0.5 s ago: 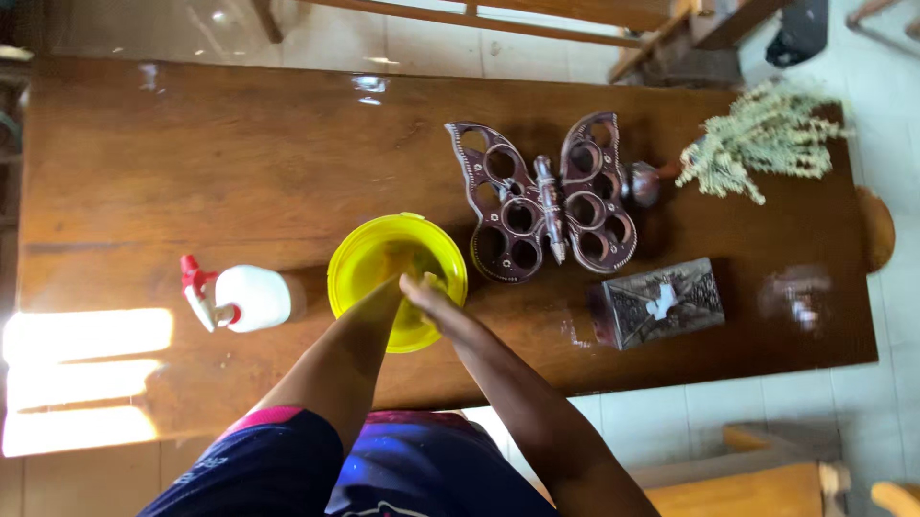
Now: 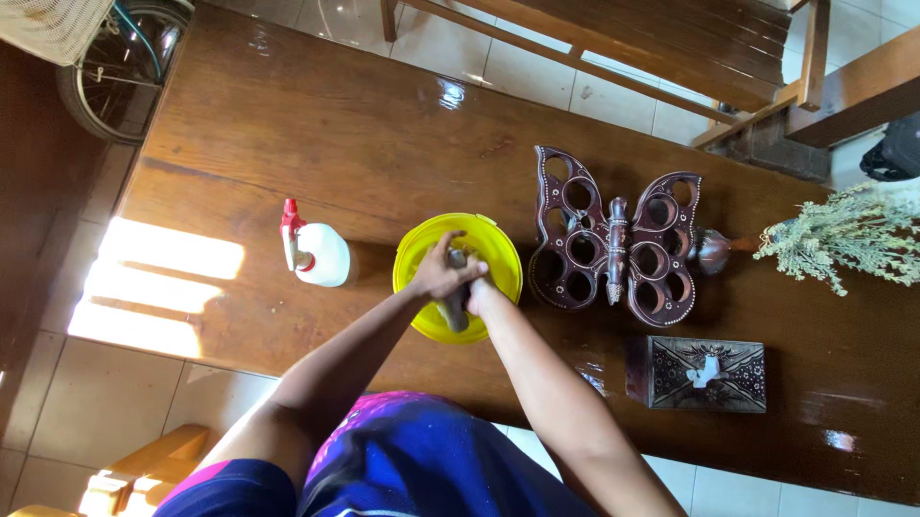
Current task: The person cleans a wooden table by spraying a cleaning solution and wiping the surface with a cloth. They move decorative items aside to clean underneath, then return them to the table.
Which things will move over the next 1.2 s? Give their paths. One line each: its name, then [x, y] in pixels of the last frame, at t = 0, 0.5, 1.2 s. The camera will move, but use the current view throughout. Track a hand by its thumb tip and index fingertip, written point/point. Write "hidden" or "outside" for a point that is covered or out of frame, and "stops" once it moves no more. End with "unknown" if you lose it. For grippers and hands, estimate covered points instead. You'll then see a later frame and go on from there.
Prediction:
left hand: [478, 268]/[463, 247] [473, 260]/[474, 255] [481, 234]/[474, 244]
right hand: [466, 246]/[444, 255] [457, 277]/[445, 282] [454, 274]/[461, 266]

